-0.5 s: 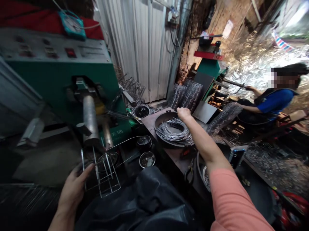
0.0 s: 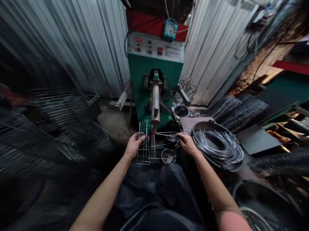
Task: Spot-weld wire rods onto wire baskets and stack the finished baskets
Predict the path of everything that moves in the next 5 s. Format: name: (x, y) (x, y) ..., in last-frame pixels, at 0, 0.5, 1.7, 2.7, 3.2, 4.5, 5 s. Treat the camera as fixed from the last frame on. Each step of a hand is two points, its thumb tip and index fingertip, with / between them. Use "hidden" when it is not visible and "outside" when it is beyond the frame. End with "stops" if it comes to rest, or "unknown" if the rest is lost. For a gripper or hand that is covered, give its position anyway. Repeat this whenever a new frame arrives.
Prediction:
wire basket: (146, 145) (146, 141) (144, 140) (144, 143) (140, 150) (148, 163) (143, 169)
curved wire rod: (168, 133) (163, 131) (162, 127) (163, 129) (159, 135) (176, 161) (164, 151)
left hand: (146, 136)/(144, 133) (144, 135)/(142, 132) (144, 130)/(142, 128) (145, 132)/(143, 129) (137, 144)/(136, 141) unknown
right hand: (177, 137)/(173, 136) (167, 136)/(166, 137) (166, 131)/(165, 133) (166, 133)/(166, 134) (162, 142)/(161, 143) (158, 174)/(156, 177) (165, 153)/(164, 153)

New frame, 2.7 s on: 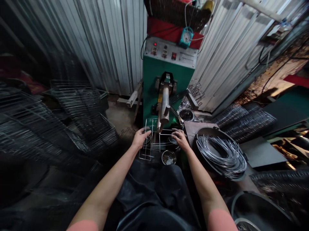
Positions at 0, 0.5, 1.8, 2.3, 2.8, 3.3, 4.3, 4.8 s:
wire basket: (150, 141) (146, 147) (153, 160) (148, 166) (147, 168) (151, 153) (154, 142) (153, 142)
curved wire rod: (169, 130) (165, 135) (180, 161) (169, 151) (169, 152) (166, 141) (168, 133) (167, 132)
left hand: (152, 130)/(150, 127) (144, 141)/(143, 138) unknown
right hand: (171, 134)/(171, 135) (167, 142)/(166, 142) (161, 171)/(160, 175) (169, 152)/(169, 153) (177, 153)/(179, 155) (168, 141)/(165, 141) (168, 132)/(164, 133) (167, 131)/(164, 132)

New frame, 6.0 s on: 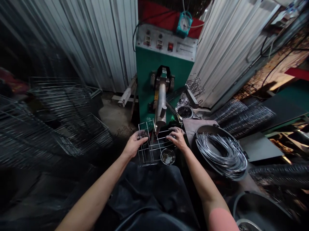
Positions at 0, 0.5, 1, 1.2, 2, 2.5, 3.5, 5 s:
wire basket: (149, 144) (148, 141) (149, 142) (149, 143) (139, 185) (147, 153) (149, 141) outside
curved wire rod: (166, 131) (164, 128) (165, 130) (165, 130) (159, 145) (166, 134) (166, 130) (160, 148)
left hand: (149, 137)/(145, 131) (148, 134)/(145, 128) (148, 133)/(145, 128) (148, 136)/(145, 129) (129, 163)/(130, 156) (143, 146)/(139, 138) (147, 136)/(143, 129) (151, 148)/(150, 146)
right hand: (166, 135)/(168, 138) (165, 131)/(167, 134) (165, 131)/(167, 134) (165, 133)/(168, 136) (152, 149)/(158, 148) (163, 137)/(167, 140) (165, 130)/(169, 132) (170, 152)/(171, 151)

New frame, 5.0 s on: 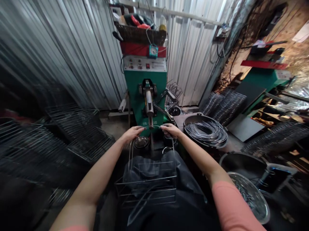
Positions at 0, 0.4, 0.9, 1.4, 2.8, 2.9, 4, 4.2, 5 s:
wire basket: (147, 183) (150, 174) (143, 178) (143, 171) (158, 189) (158, 190) (160, 174) (159, 174) (160, 163)
left hand: (147, 128)/(147, 130) (136, 163)/(138, 154) (128, 193)/(123, 193) (138, 181)/(130, 184) (144, 135)/(146, 134) (144, 134)/(147, 134) (146, 127)/(149, 128) stops
right hand: (159, 126)/(161, 128) (156, 127)/(158, 127) (155, 132)/(150, 137) (152, 128)/(153, 130) (159, 134)/(157, 134) (158, 134)/(156, 133) (158, 127)/(155, 127) stops

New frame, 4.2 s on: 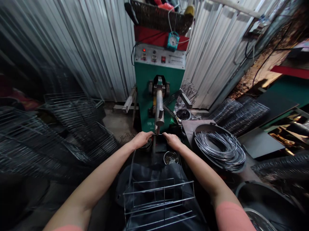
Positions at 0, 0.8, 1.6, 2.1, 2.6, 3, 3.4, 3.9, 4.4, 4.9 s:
wire basket: (159, 202) (162, 185) (162, 188) (164, 186) (151, 199) (153, 202) (152, 202) (150, 203) (149, 204) (148, 189)
curved wire rod: (159, 134) (159, 134) (160, 134) (161, 135) (155, 135) (160, 140) (163, 141) (166, 142) (170, 143) (170, 141)
left hand: (151, 136)/(154, 136) (153, 135)/(153, 136) (154, 135)/(152, 139) (155, 135)/(152, 139) (144, 137)/(144, 135) (121, 193)/(123, 199) unknown
right hand: (165, 137)/(162, 136) (164, 136)/(163, 137) (168, 136)/(169, 140) (169, 136)/(169, 140) (166, 139)/(167, 144) (177, 149)/(175, 148) (183, 159)/(181, 156) outside outside (235, 199)/(234, 199)

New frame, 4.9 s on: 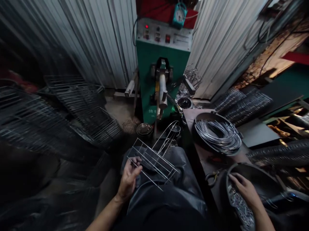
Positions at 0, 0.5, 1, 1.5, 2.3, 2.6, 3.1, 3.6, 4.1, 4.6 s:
wire basket: (152, 164) (148, 167) (157, 161) (154, 170) (154, 171) (154, 171) (155, 172) (156, 171) (154, 172) (150, 162)
curved wire rod: (173, 124) (173, 135) (176, 120) (170, 128) (174, 133) (177, 135) (171, 131) (175, 133) (172, 129) (174, 124)
left hand: (141, 166)/(136, 163) (140, 177)/(132, 165) (153, 169)/(141, 161) (137, 191)/(138, 180) (136, 177)/(134, 181) (136, 179)/(134, 182) (136, 178)/(133, 182) (137, 179)/(134, 183) (125, 177)/(128, 170) (150, 169)/(145, 163)
right hand: (228, 176)/(227, 176) (175, 153)/(176, 158) (178, 132)/(179, 134) (166, 142)/(167, 144) (167, 149)/(167, 153) (167, 152)/(168, 156) (172, 151)/(173, 155) (174, 154)/(174, 158) (172, 143)/(174, 145) (172, 130)/(174, 131)

